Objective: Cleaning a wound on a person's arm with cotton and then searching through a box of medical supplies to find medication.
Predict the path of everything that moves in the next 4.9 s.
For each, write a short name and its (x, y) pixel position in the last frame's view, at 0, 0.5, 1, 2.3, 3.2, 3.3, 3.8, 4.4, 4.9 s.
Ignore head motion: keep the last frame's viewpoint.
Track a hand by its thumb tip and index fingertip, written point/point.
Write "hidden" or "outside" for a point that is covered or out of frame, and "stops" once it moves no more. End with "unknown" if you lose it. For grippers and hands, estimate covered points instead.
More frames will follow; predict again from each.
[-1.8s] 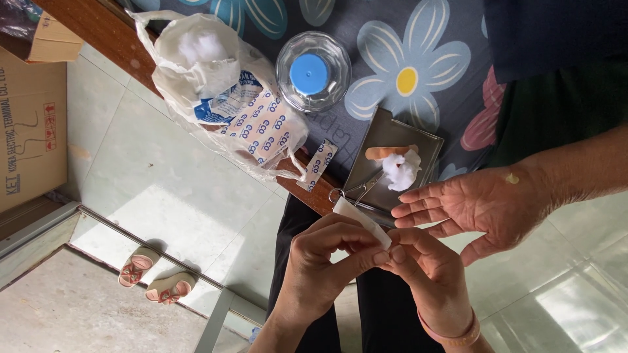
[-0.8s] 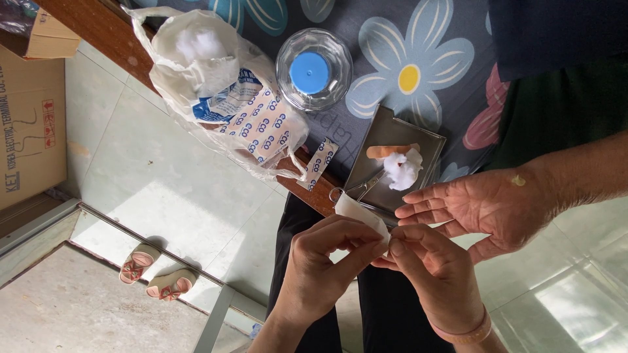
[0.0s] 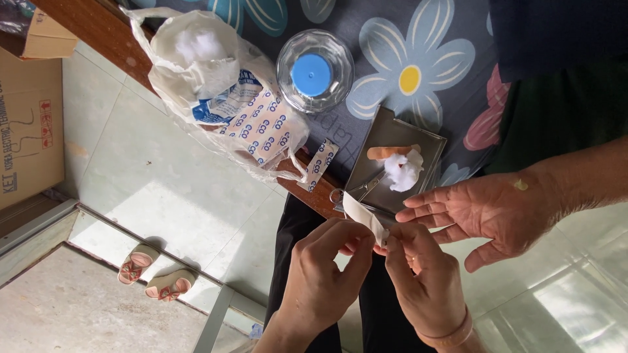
white eco bandage wrapper: (363, 217) (367, 212) (370, 222) (406, 224) (397, 204) (404, 163) stops
tan adhesive bandage: hidden hidden (332, 225) (369, 224) (349, 212) (371, 222) (397, 207) (402, 203) (409, 192)
left hand: (369, 239)/(372, 244) (371, 238)/(371, 243) (300, 213)/(302, 215) (370, 240)/(374, 206) (327, 205)/(335, 185) (351, 214)/(356, 190) (402, 213)/(403, 202) (389, 194)/(393, 183) (390, 192)/(414, 176)
right hand: (390, 243)/(387, 243) (380, 250)/(376, 236) (414, 240)/(408, 243) (443, 233)/(419, 196) (408, 226)/(427, 203) (403, 229)/(418, 202) (411, 215)/(412, 195) (416, 211)/(412, 188) (429, 202)/(433, 177)

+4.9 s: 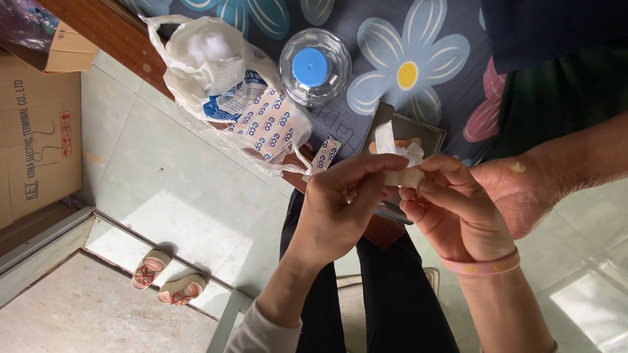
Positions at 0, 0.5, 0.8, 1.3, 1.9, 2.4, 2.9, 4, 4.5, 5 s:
tan adhesive bandage: (402, 177) (411, 182) (431, 176) (473, 190) (515, 172) (515, 170) (521, 174) (532, 191) (539, 192) (530, 191)
left hand: (382, 177)/(404, 160) (403, 181)/(408, 169) (401, 172)/(403, 162) (449, 183)/(448, 184) (491, 162)/(494, 157) (497, 160)/(497, 160) (501, 164)/(501, 162) (511, 182)/(505, 180) (510, 180)/(501, 181) (487, 179)/(501, 179)
right hand: (424, 188)/(425, 164) (409, 202)/(421, 190) (476, 202)/(479, 163) (475, 196)/(475, 195) (546, 174)/(546, 204) (541, 165)/(552, 200) (546, 168)/(557, 205) (555, 188)/(580, 218) (580, 196)/(596, 209) (570, 195)/(597, 209)

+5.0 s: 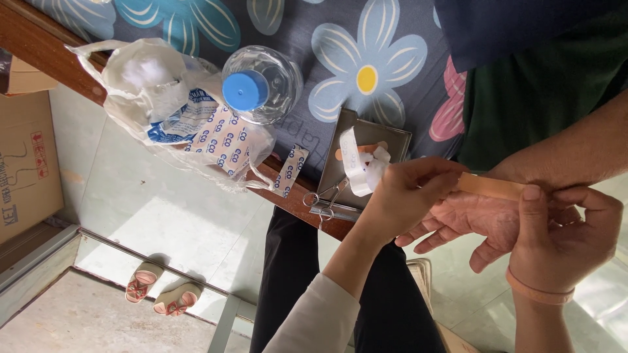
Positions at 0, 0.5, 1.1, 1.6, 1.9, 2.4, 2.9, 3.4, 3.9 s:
tan adhesive bandage: (493, 187) (498, 188) (499, 193) (503, 195) (496, 189) stops
white eco bandage wrapper: (289, 171) (289, 171) (289, 171) (289, 171) (289, 171) (289, 171) (290, 172) (318, 170) (337, 179)
left hand: (450, 178)/(464, 176) (456, 179)/(462, 170) (430, 189)/(451, 165) (443, 221)/(460, 180) (376, 200)/(386, 180) (303, 187)/(300, 173) (294, 179)/(282, 174) (331, 163)/(322, 159) (336, 187)/(344, 182)
right hand: (534, 187)/(561, 200) (531, 187)/(564, 201) (535, 191)/(557, 209) (539, 192)/(557, 207) (556, 217)/(538, 231) (382, 191)/(373, 173) (357, 186)/(352, 171) (333, 205)/(331, 197) (358, 192)/(353, 190)

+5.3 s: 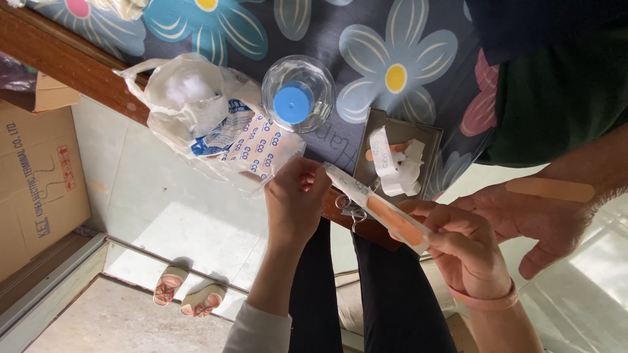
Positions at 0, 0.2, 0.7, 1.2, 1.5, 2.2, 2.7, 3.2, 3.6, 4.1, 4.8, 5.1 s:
white eco bandage wrapper: (371, 201) (369, 195) (386, 198) (405, 170) stops
tan adhesive bandage: (395, 220) (399, 215) (356, 178) (343, 177) (382, 201) (414, 210) (427, 219) (439, 224) (473, 212) (537, 220) (545, 199) (542, 197)
left hand: (319, 174)/(322, 178) (316, 171)/(321, 169) (353, 187)/(362, 196) (339, 178)/(349, 187) (377, 198)/(387, 210) (408, 213)/(410, 201) (374, 194)/(373, 178) (414, 214)/(421, 205) (432, 211)/(426, 218) (510, 190)/(500, 184) (510, 152)/(520, 156) (518, 151)/(518, 154)
right hand: (427, 234)/(423, 233) (429, 231)/(427, 236) (420, 222)/(417, 219) (424, 210)/(419, 214) (397, 214)/(393, 196) (407, 216)/(402, 209) (435, 230)/(431, 244) (446, 229)/(442, 224) (512, 233)/(445, 210) (514, 224)/(496, 238) (532, 206)/(501, 222) (531, 204)/(496, 221)

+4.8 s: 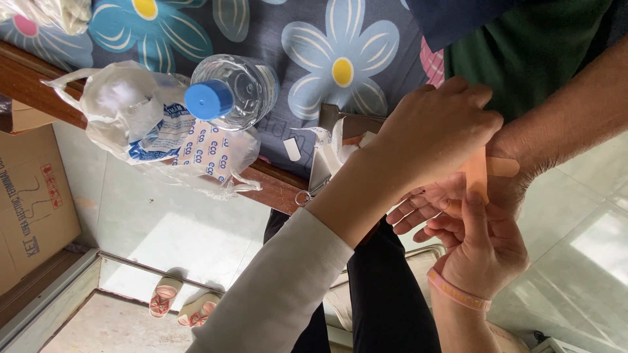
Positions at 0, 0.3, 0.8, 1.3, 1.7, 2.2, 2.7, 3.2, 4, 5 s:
tan adhesive bandage: (476, 175) (475, 173) (479, 176) (482, 173) (487, 173) (494, 175) (501, 191) (492, 187) stops
left hand: (460, 134)/(469, 137) (469, 132)/(469, 135) (515, 170)/(465, 149) (478, 147)/(478, 148) (485, 148)/(495, 152) (503, 191)/(503, 159) (504, 216)/(504, 159) (498, 210)/(498, 144) (500, 160)/(461, 204) (491, 162)/(441, 197)
right hand: (477, 184)/(450, 204) (475, 182)/(446, 202) (481, 179)/(457, 196) (486, 178)/(461, 194) (489, 181)/(463, 199) (501, 201)/(480, 202) (523, 213)/(502, 211) (548, 220)/(524, 230) (540, 164)/(525, 199) (544, 161)/(520, 191)

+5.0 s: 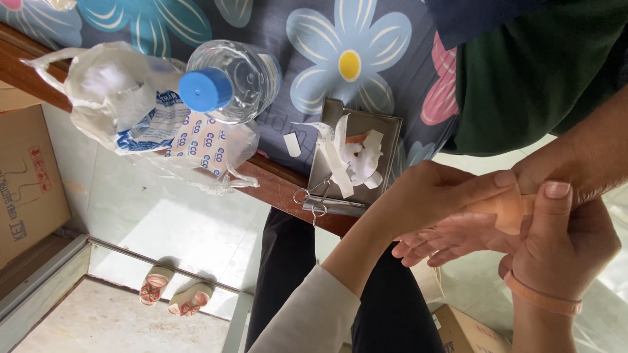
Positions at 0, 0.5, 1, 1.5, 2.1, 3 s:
steel scissors and forceps: (319, 198) (319, 198) (314, 210) (309, 221) (303, 218) hidden
left hand: (508, 180)/(451, 211) (373, 206)/(377, 198) (332, 211)/(316, 195) (307, 222)/(297, 209) (298, 221)/(289, 205) (341, 197)/(348, 178)
right hand: (559, 178)/(529, 205) (585, 215)/(546, 239) unknown

